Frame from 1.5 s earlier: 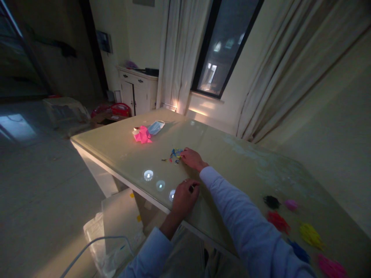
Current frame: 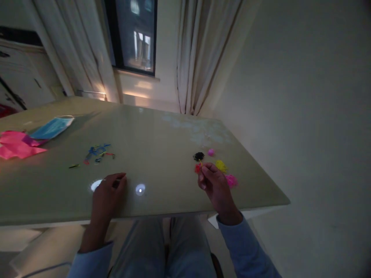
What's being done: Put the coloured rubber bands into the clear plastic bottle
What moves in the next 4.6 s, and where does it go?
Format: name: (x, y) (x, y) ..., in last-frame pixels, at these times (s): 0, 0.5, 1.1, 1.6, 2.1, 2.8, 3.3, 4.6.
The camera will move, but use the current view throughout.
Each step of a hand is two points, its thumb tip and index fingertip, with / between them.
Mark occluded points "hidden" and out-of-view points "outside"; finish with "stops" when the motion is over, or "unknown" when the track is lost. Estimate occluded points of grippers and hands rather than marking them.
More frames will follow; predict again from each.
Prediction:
yellow rubber band: (201, 164) (227, 168) (229, 166) (224, 165) hidden hidden hidden hidden
left hand: (124, 177)/(125, 176) (177, 184)/(177, 183) (176, 185)/(174, 185) (175, 186)/(173, 185) (173, 186)/(174, 185) (118, 167)/(121, 166) (89, 168)/(96, 166) (91, 162)/(96, 163)
right hand: (203, 168)/(201, 169) (229, 171)/(227, 172) (232, 167)/(230, 168) (226, 165)/(223, 165) (200, 180)/(197, 178) (175, 183)/(173, 186) stops

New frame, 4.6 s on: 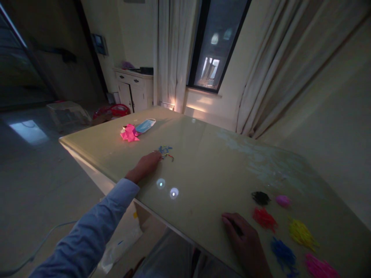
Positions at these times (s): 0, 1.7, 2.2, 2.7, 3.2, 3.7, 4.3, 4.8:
yellow rubber band: (161, 155) (308, 226) (300, 225) hidden hidden hidden hidden hidden
left hand: (159, 159)/(160, 160) (297, 224)/(302, 226) (294, 222)/(293, 222) (290, 213)/(285, 216) (205, 191)/(206, 192) (183, 186)/(186, 188) (180, 179)/(184, 180) (179, 178)/(183, 179)

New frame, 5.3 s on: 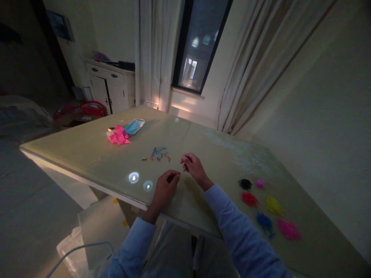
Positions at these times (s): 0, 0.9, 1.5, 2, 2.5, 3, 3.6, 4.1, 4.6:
yellow rubber band: (181, 162) (263, 197) (261, 200) (270, 204) (278, 206) (278, 201) (283, 207) (282, 211) hidden
left hand: (179, 175)/(180, 176) (209, 191)/(206, 190) (212, 195)/(208, 194) stops
right hand: (183, 156)/(182, 160) (268, 200)/(260, 203) (265, 203)/(257, 205) (274, 208)/(267, 207) (282, 207)/(277, 206) (282, 203)/(275, 201) (287, 208)/(282, 204) (286, 213)/(283, 209) (287, 210)/(284, 209)

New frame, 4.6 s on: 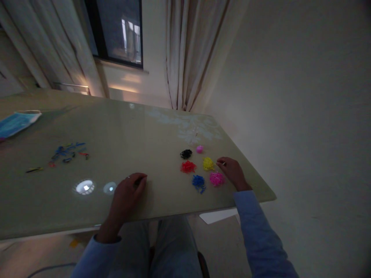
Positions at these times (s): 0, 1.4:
left hand: (145, 178)/(146, 177) (26, 168)/(43, 165)
right hand: (218, 163)/(216, 164) (150, 179)/(151, 179)

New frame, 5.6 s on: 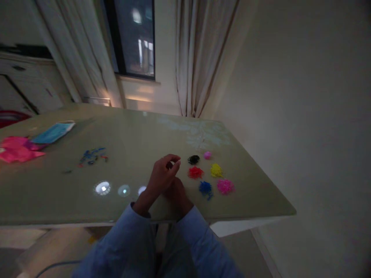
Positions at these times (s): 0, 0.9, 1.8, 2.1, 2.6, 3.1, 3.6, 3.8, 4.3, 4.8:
yellow rubber band: hidden hidden (94, 150) (91, 150) (92, 150) (143, 172) (194, 170) (203, 173) (223, 165) hidden
left hand: (179, 163)/(180, 161) (117, 187)/(117, 193) (116, 186)/(115, 192) (113, 186)/(114, 192) (112, 186)/(113, 192) (112, 187)/(112, 194) (117, 186)/(119, 193) (121, 187)/(122, 195) stops

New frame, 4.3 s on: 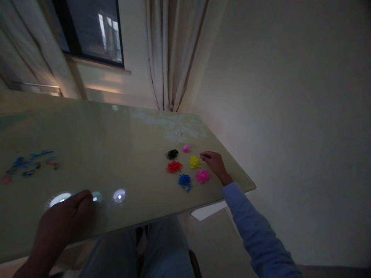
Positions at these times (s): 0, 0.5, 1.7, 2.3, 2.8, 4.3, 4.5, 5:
black rubber band: hidden hidden hidden hidden (53, 173) (173, 152) hidden hidden
left hand: (88, 197)/(88, 207) (88, 197)/(90, 206) outside outside (53, 173)/(61, 175) (170, 153)/(173, 152) (167, 150)/(169, 148) (116, 174)/(120, 174)
right hand: (201, 156)/(199, 155) (200, 156)/(198, 155) (140, 186)/(142, 185) (141, 186)/(143, 185) (140, 186)/(139, 186) (141, 188)/(134, 190) (141, 188)/(133, 189) (140, 186)/(138, 185)

